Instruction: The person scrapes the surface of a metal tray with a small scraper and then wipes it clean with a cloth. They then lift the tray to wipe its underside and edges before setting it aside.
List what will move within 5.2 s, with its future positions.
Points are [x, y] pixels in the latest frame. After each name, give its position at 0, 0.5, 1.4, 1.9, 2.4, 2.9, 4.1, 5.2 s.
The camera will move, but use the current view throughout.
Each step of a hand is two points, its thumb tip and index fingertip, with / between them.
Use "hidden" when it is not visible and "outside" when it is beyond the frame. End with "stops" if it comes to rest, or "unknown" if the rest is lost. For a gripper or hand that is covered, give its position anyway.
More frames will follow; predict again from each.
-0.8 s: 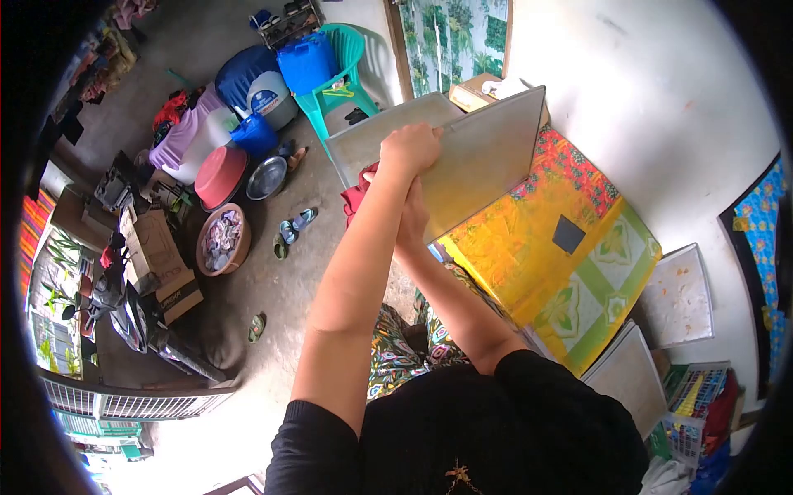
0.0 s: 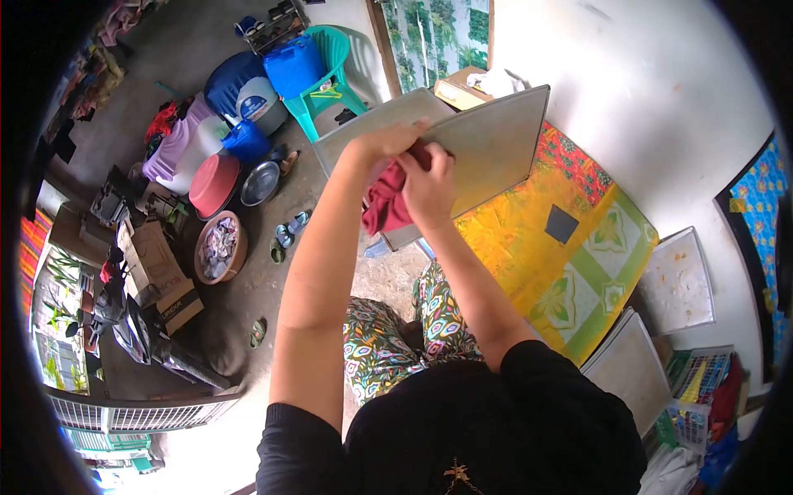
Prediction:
rectangular metal tray: [468, 161] [444, 163] [442, 161] [423, 154] [424, 161] [432, 167] [419, 151] [451, 195]
dark red cloth: [390, 198] [475, 149] [496, 138] [491, 169] [421, 224] [364, 293] [367, 266] [558, 199]
left hand: [428, 118]/[420, 136] [416, 139]/[399, 150] [387, 152]/[373, 163] [354, 158]/[344, 173] [366, 148]/[356, 158] [385, 146]/[370, 155] [338, 186]/[348, 203] [417, 222]/[403, 224]
right hand: [412, 166]/[397, 150] [504, 126]/[500, 108] [535, 110]/[540, 102] [520, 154]/[519, 151] [453, 218]/[449, 212] [375, 272]/[370, 275] [381, 279]/[367, 262] [586, 182]/[585, 167]

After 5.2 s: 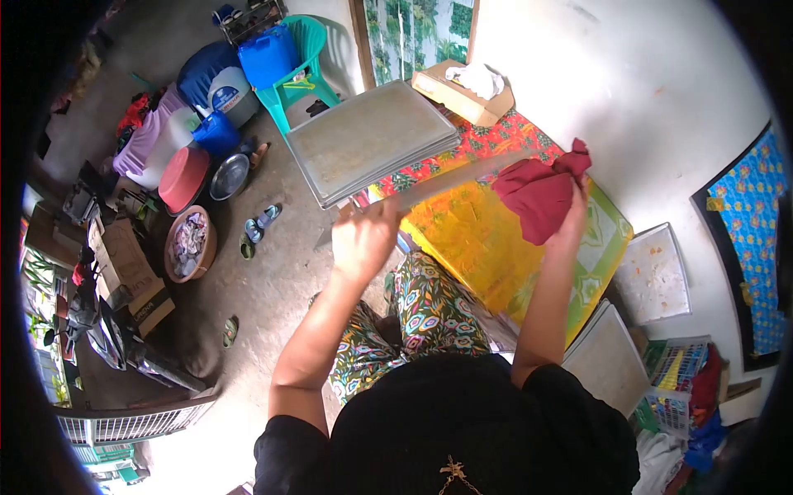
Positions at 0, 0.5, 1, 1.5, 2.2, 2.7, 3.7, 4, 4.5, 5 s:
rectangular metal tray: [434, 188] [424, 239] [424, 241] [429, 239] [425, 240] [417, 246] [364, 146] [368, 137] [371, 139] [379, 133]
dark red cloth: [540, 193] [488, 221] [481, 218] [381, 215] [481, 234] [481, 240] [444, 238] [452, 240] [469, 222] [490, 200]
left hand: [398, 215]/[385, 217] [418, 302]/[419, 297] [369, 295]/[349, 276] [370, 296]/[358, 280] [368, 292]/[366, 286] [351, 285]/[358, 285] [309, 191]/[311, 190] [313, 175]/[311, 174] [313, 173]/[307, 175] [320, 176]/[310, 170]
right hand: [569, 177]/[568, 163] [508, 195]/[514, 184] [475, 210]/[494, 193] [364, 214]/[368, 195] [480, 226]/[485, 211] [485, 229]/[488, 214] [451, 217]/[456, 204] [458, 221]/[465, 209] [477, 200]/[485, 190] [499, 181]/[508, 174]

